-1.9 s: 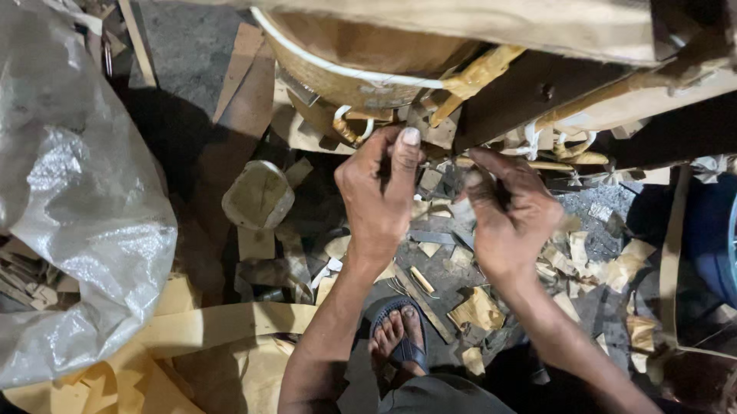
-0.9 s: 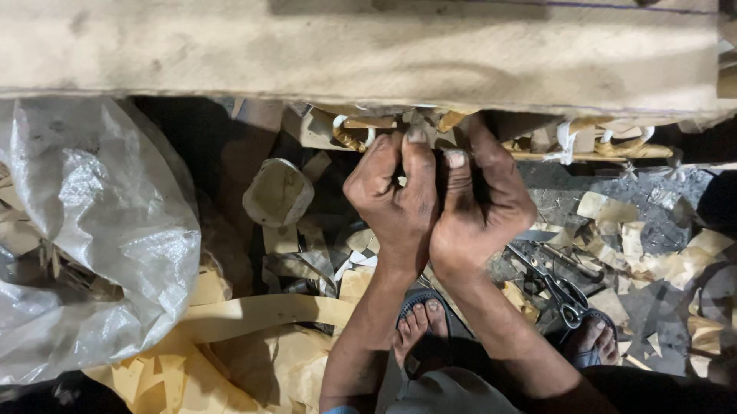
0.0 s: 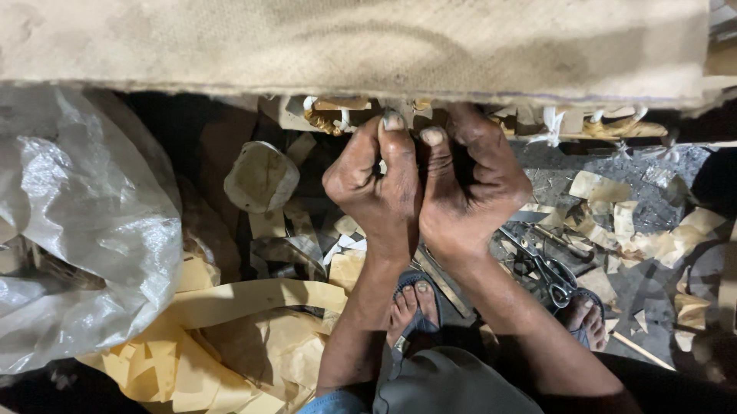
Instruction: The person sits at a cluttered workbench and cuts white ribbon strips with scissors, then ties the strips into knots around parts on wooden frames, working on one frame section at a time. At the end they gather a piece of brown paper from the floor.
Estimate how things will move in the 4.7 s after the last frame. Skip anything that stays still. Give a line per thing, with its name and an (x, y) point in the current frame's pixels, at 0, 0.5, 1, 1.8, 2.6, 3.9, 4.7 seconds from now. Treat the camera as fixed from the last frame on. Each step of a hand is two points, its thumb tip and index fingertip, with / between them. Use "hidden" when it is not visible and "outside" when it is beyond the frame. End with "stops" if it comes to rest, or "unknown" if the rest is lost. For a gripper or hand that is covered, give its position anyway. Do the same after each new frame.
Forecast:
white ribbon strip: hidden hidden (470, 133) (437, 128) (424, 124) (407, 128) (405, 210)
left hand: (388, 125)/(399, 121) (419, 133)/(411, 103) (415, 139)/(407, 107) (407, 105)/(405, 101) (378, 109)/(384, 116) (393, 108)/(399, 65) (397, 100)/(385, 75)
right hand: (435, 125)/(445, 110) (526, 141)/(534, 135) (466, 149)/(476, 144) (411, 142)/(429, 89) (411, 142)/(422, 108) (412, 144)/(452, 80) (422, 151)/(441, 68)

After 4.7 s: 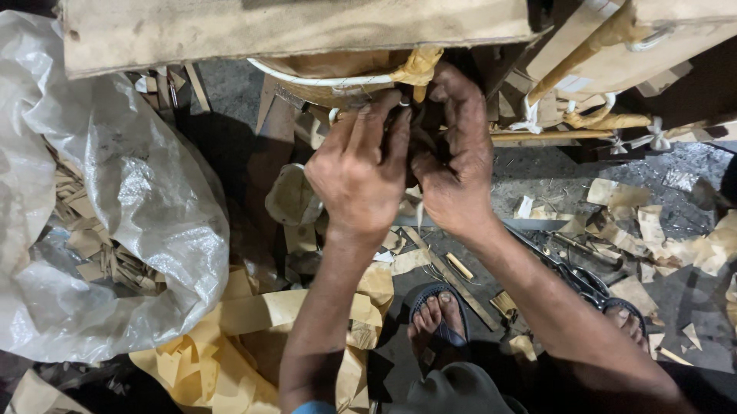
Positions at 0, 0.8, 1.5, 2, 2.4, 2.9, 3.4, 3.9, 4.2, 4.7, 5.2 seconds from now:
white ribbon strip: (418, 207) (426, 114) (433, 126) (434, 121) (434, 106) (437, 113) (436, 131) (440, 124) (460, 102) (464, 99) (451, 128)
left hand: (404, 112)/(393, 93) (425, 129)/(411, 122) (420, 127)/(419, 143) (416, 124)/(420, 130) (426, 140)/(427, 130) (438, 148)/(428, 137) (454, 154)/(434, 140) (429, 146)/(419, 118) (446, 134)/(430, 133) (447, 119)/(429, 119) (431, 145)/(421, 133)
right hand: (432, 159)/(438, 85) (438, 178)/(427, 166) (455, 152)/(447, 132) (498, 132)/(491, 136) (490, 142)/(445, 128) (502, 114)/(510, 114) (451, 126)/(433, 88) (466, 109)/(451, 100) (517, 117)/(505, 84) (532, 86)/(541, 78) (465, 158)/(466, 145)

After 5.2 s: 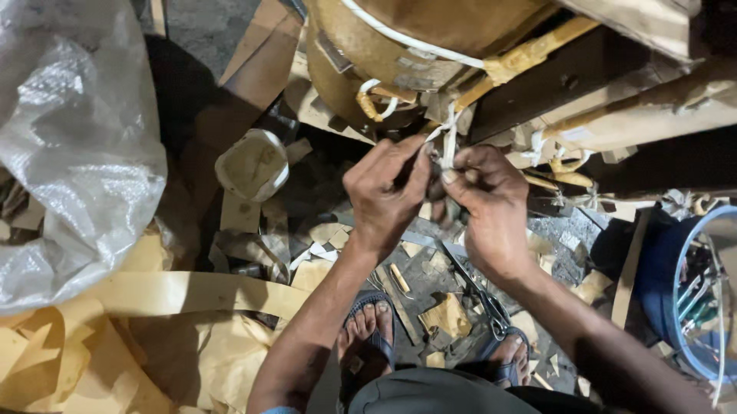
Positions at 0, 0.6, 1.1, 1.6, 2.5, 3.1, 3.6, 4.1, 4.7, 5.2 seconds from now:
white ribbon strip: (447, 144) (436, 133) (441, 137) (433, 136) (437, 143) (439, 155) (447, 142) (447, 149) (437, 134) (434, 136)
left hand: (425, 153)/(420, 138) (430, 154)/(419, 139) (420, 148)/(422, 144) (411, 153)/(412, 149) (433, 155)/(428, 151) (414, 152)/(416, 141) (428, 149)/(424, 136) (422, 145)/(420, 145) (420, 159)/(416, 149) (423, 149)/(426, 138)
right hand: (450, 175)/(453, 163) (426, 142)/(437, 137) (443, 140)/(463, 139) (428, 143)/(440, 134) (453, 146)/(474, 147) (464, 160)/(470, 158) (460, 158)/(468, 153) (461, 173)/(461, 163) (431, 151)/(437, 139) (433, 145)/(442, 141)

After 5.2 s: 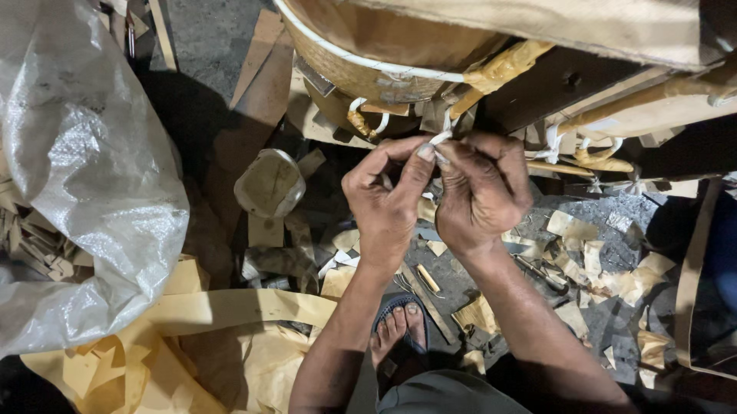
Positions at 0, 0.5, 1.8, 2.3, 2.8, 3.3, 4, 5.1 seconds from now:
white ribbon strip: (441, 138) (437, 140) (439, 143) (440, 141) (448, 141) (453, 141) (462, 146) (369, 166)
large black-handled scissors: (534, 270) (534, 270) (534, 270) (534, 270) (534, 270) (534, 270) (534, 270) (479, 277)
left hand: (431, 152)/(433, 140) (422, 153)/(425, 154) (423, 158)/(424, 135) (428, 149)/(418, 142) (429, 143)/(416, 152) (428, 140)/(409, 152) (439, 133)/(419, 139) (367, 153)/(377, 136)
right hand: (440, 148)/(448, 144) (435, 148)/(446, 142) (437, 148)/(449, 144) (449, 143)/(456, 139) (508, 142)/(503, 143) (525, 150)/(523, 158) (525, 161)/(528, 178) (519, 343)/(521, 311)

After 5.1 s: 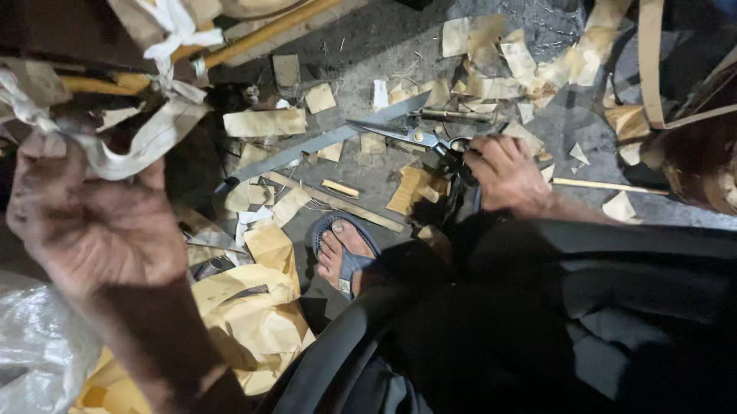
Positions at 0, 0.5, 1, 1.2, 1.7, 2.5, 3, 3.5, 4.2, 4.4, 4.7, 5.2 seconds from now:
white ribbon strip: (104, 159) (125, 113) (136, 97) (127, 101) (145, 119) hidden hidden hidden hidden hidden hidden hidden
large black-handled scissors: (424, 139) (437, 169) (332, 100) (341, 86) (344, 100) (430, 125) (434, 127) (436, 133) (427, 131) (421, 131) (417, 137) (394, 151)
left hand: (78, 151)/(79, 118) (113, 146)/(129, 145) (128, 131)/(145, 138) (126, 115)/(133, 130) (157, 118)/(159, 129) (229, 55)/(150, 34) (231, 16)/outside (186, 60)/(116, 57) outside outside outside (164, 47)/(131, 30)
right hand: (483, 188)/(470, 157) (478, 188)/(448, 171) (404, 150)/(360, 125) (400, 142)/(359, 94) (389, 151)/(394, 124) (435, 169)/(453, 140) (434, 168)/(452, 139) (438, 167)/(453, 139) (441, 167)/(441, 141) (435, 171)/(441, 144) (437, 171)/(438, 147) (421, 187)/(422, 161)

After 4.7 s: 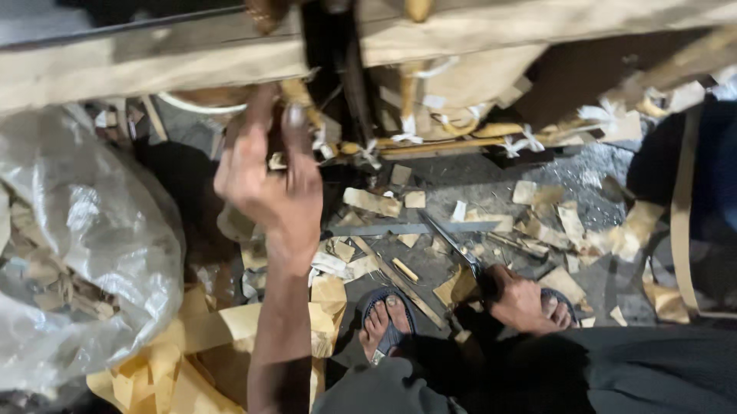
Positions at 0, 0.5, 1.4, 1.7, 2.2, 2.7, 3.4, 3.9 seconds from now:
large black-handled scissors: (470, 260) (452, 263) (454, 280) (532, 262) (506, 226) (521, 189) (532, 216) (546, 207)
left hand: (296, 109)/(279, 95) (363, 138)/(352, 125) (522, 142)/(519, 100) (509, 141)/(523, 102) (489, 127)/(514, 91) (495, 122)/(509, 101) (517, 134)/(530, 108) (521, 144)/(537, 117)
right hand: (483, 293)/(488, 273) (465, 302)/(471, 280) (466, 311)/(474, 301) (545, 301)/(537, 283) (526, 264)/(533, 242) (537, 222)/(546, 218) (529, 232)/(547, 226) (535, 229)/(557, 226)

